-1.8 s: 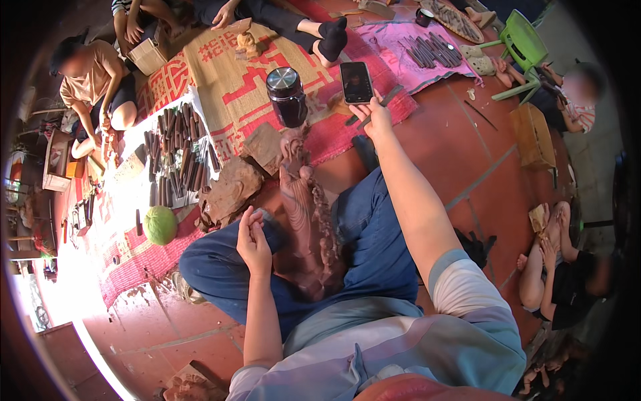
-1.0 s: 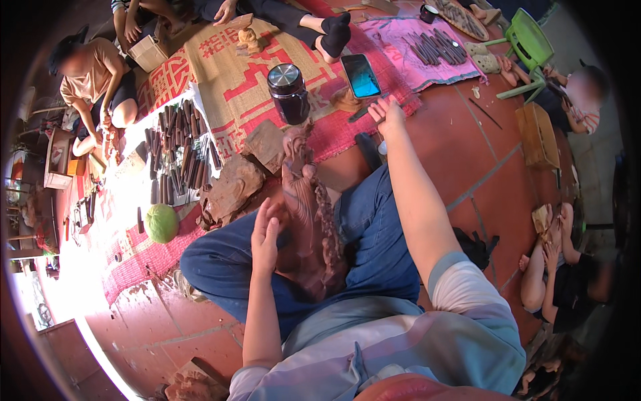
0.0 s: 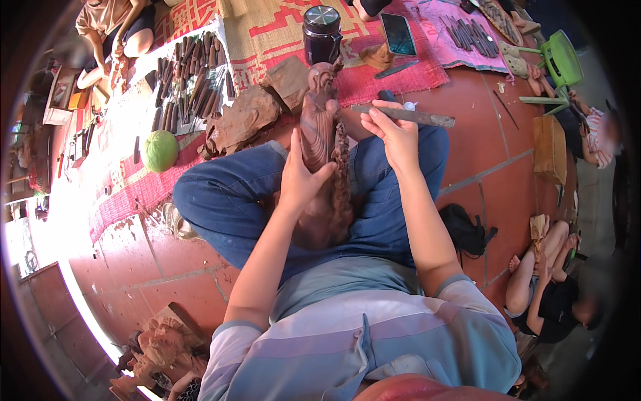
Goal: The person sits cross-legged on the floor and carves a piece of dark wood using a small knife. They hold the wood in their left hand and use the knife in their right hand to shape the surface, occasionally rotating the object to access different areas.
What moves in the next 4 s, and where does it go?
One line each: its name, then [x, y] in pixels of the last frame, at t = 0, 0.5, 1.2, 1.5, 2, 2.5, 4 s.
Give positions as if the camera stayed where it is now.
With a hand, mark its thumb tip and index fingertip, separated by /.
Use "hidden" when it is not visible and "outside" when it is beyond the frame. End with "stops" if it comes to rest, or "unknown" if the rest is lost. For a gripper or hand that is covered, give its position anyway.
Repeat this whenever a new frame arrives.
flat metal carving knife: [406, 115] [395, 103] [367, 110] [356, 109] [356, 97] [368, 81] [371, 80]
left hand: [332, 166]/[295, 131] [332, 165]/[298, 117] stops
right hand: [375, 111]/[374, 102] [365, 99]/[363, 96] [342, 109]/[349, 109] [336, 109]/[342, 109] [339, 104]/[345, 102] [344, 98]/[352, 96] [343, 100]/[355, 98]

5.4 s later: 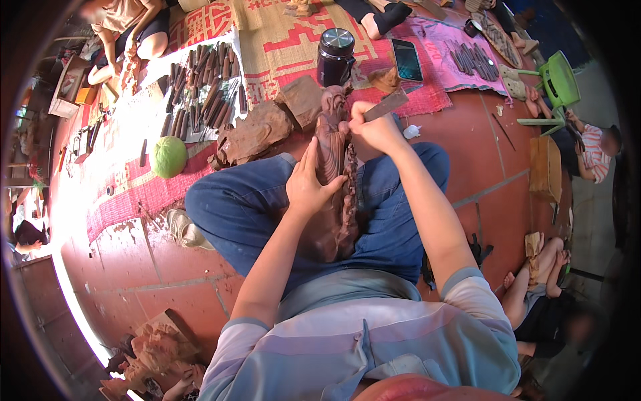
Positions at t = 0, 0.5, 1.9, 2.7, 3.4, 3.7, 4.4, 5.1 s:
flat metal carving knife: [382, 108] [368, 111] [376, 105] [376, 113] [392, 113] [393, 108] [366, 95] [377, 86]
right hand: [349, 123]/[359, 122] [340, 127]/[354, 126] [347, 124]/[353, 121] [343, 125]/[356, 126] [350, 126]/[363, 126] [350, 123]/[362, 123] [340, 124]/[346, 119] [344, 118]/[353, 114]

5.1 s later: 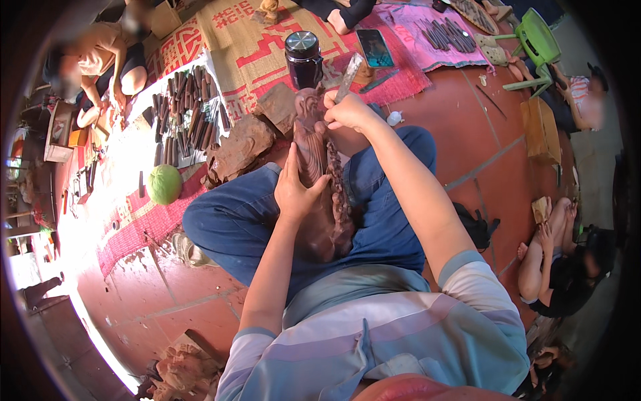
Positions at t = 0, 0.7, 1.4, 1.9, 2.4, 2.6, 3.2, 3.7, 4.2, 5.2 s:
dark wooden carved statue: [320, 174] [319, 175] [320, 175] [319, 175] [319, 176] [318, 175] [320, 174] [316, 177] [310, 185] [314, 182]
flat metal carving knife: [347, 80] [354, 109] [362, 100] [363, 101] [369, 105] [377, 107] [388, 86] [407, 165] [433, 188] [331, 102]
left hand: [326, 179]/[290, 144] [324, 178]/[288, 145] [326, 180]/[290, 145] [324, 178]/[290, 143] [325, 179]/[291, 144] [326, 178]/[292, 145] [326, 176]/[290, 144] [319, 133]/[295, 122] [296, 144]/[289, 133] [315, 159]/[286, 143]
right hand: [320, 119]/[328, 112] [322, 127]/[335, 124] [325, 123]/[338, 120] [324, 124]/[336, 122] [331, 122]/[343, 121] [335, 117]/[344, 118] [352, 105]/[359, 103] [381, 159]/[374, 155] [410, 180]/[397, 174] [299, 122]/[300, 118]

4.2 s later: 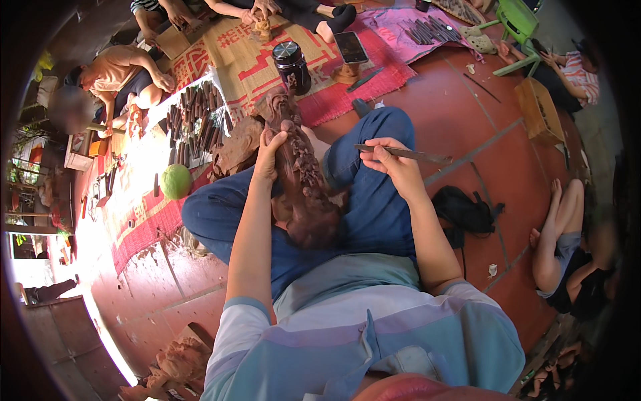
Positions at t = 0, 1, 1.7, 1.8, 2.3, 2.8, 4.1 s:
flat metal carving knife: [404, 153] [299, 88] [274, 75] [280, 74] [273, 86] [269, 81] [262, 91]
left hand: [282, 133]/[279, 127] [297, 143]/[277, 135] [293, 142]/[272, 143] [294, 142]/[273, 143] [291, 139]/[274, 142] [292, 139]/[275, 141] [290, 141]/[280, 140]
right hand: [378, 146]/[368, 145] [275, 108]/[277, 104] [268, 108]/[269, 102] [270, 108]/[271, 103] [265, 111]/[267, 106] stops

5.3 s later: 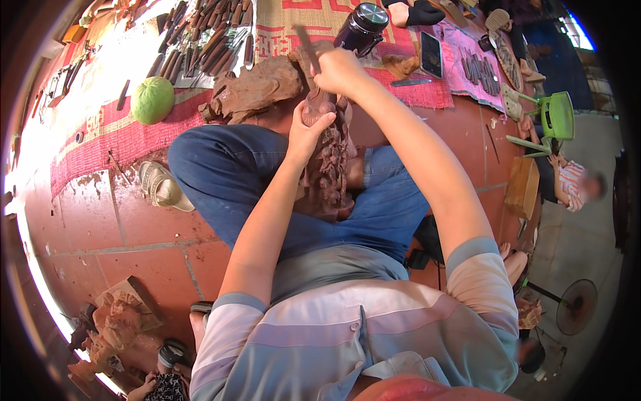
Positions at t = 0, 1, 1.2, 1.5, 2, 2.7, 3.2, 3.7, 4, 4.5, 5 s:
flat metal carving knife: [309, 50] [344, 51] [351, 52] [353, 50] [343, 38] [341, 41] [332, 43] [336, 46] [327, 36] [305, 38] [301, 47]
right hand: [317, 75]/[316, 69] [325, 77]/[328, 72] [326, 75]/[329, 69] [328, 73]/[329, 68] [324, 71]/[324, 64] [320, 73]/[322, 67] [321, 74]/[323, 68] [318, 71]/[320, 64] [319, 68]/[318, 65] [315, 67]/[313, 69] [316, 72]/[311, 73]

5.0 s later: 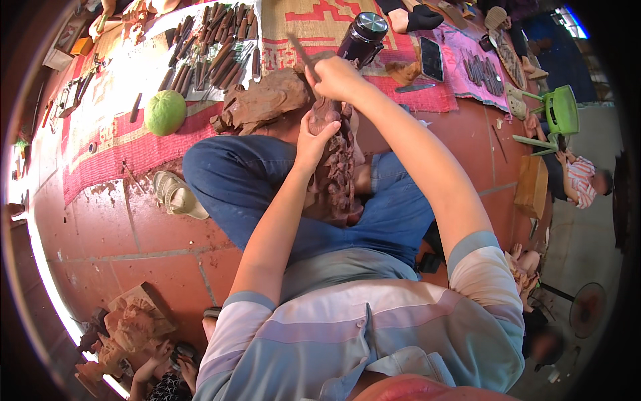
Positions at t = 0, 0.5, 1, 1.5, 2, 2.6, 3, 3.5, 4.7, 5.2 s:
flat metal carving knife: [304, 58] [306, 55] [335, 40] [341, 50] [376, 52] [361, 83] [360, 85] [369, 87] [359, 77] [351, 44]
right hand: [321, 82]/[316, 83] [319, 79]/[316, 80] [324, 73]/[326, 68] [327, 79]/[330, 75] [341, 66]/[342, 62] [331, 86]/[336, 84] [336, 87]/[341, 85] [338, 86]/[343, 85] [334, 86]/[337, 84] [328, 75]/[331, 75]

